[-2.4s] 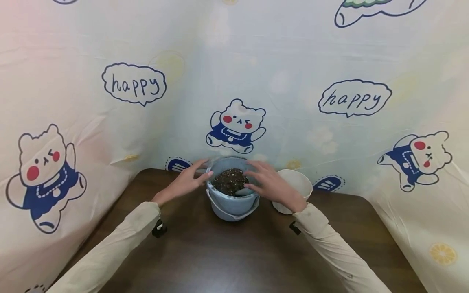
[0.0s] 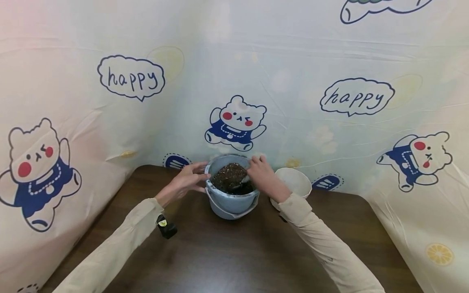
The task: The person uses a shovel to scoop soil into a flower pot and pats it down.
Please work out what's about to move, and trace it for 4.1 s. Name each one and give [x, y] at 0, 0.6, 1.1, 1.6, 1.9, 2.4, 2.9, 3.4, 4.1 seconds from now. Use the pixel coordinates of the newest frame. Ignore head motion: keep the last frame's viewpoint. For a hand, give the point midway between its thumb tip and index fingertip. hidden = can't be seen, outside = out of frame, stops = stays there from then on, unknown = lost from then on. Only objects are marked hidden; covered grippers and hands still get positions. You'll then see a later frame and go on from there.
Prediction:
small light blue shovel: [243, 181] [245, 179] [248, 174] [249, 173] [252, 171] [256, 168] [265, 166] [292, 164] [310, 176]
right hand: [248, 175] [247, 175] [253, 172] [254, 171] [257, 170] [261, 168] [272, 167] [300, 165] [319, 172]

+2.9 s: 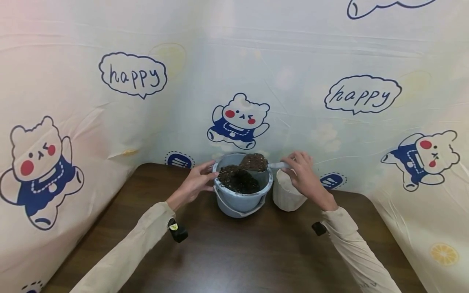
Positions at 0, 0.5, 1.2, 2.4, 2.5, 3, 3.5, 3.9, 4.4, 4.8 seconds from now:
small light blue shovel: [268, 165] [295, 163] [314, 175] [305, 158] [302, 155] [268, 164] [254, 162] [248, 166] [245, 176] [246, 181]
right hand: [275, 166] [304, 164] [323, 171] [319, 159] [317, 157] [283, 160] [260, 157] [248, 158] [245, 172] [246, 178]

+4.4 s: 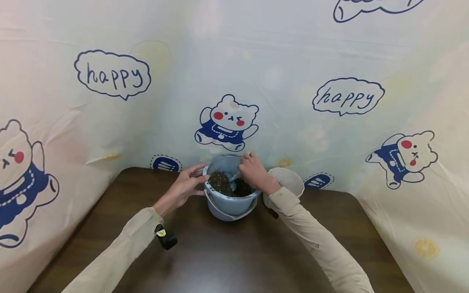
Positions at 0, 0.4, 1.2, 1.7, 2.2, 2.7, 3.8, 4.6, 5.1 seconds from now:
small light blue shovel: [234, 178] [235, 184] [237, 181] [240, 178] [248, 176] [249, 174] [256, 169] [284, 168] [299, 175]
right hand: [234, 174] [236, 181] [238, 178] [244, 176] [252, 175] [255, 175] [262, 171] [291, 172] [307, 176]

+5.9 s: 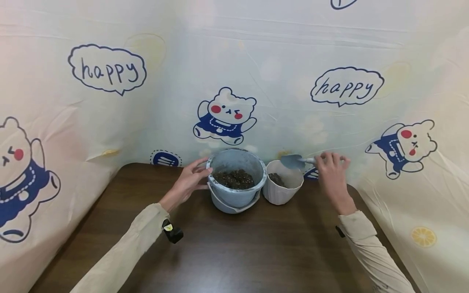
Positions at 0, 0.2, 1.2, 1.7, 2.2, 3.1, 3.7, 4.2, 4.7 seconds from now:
small light blue shovel: [302, 161] [295, 149] [254, 162] [250, 174] [251, 177] [248, 180] [244, 182] stops
right hand: [310, 160] [305, 150] [259, 158] [250, 166] [251, 168] [247, 178] stops

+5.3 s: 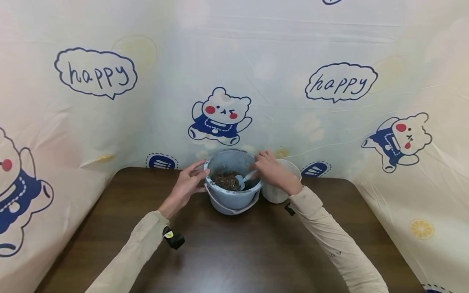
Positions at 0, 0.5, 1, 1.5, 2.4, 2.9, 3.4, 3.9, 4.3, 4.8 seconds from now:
small light blue shovel: [243, 180] [243, 174] [250, 166] [265, 162] [294, 162] [299, 165] [300, 158] [287, 147] [261, 155] [241, 169]
right hand: [244, 176] [248, 171] [257, 165] [273, 160] [301, 163] [307, 162] [306, 153] [297, 147] [269, 152] [243, 161]

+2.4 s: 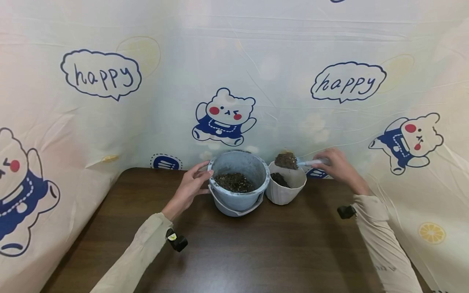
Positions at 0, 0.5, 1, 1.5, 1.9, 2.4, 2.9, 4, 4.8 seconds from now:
small light blue shovel: [299, 163] [304, 166] [305, 159] [293, 148] [265, 156] [245, 170] [245, 178] [238, 181] [237, 181]
right hand: [307, 164] [312, 163] [312, 154] [302, 148] [274, 153] [247, 162] [246, 168] [239, 178] [238, 176]

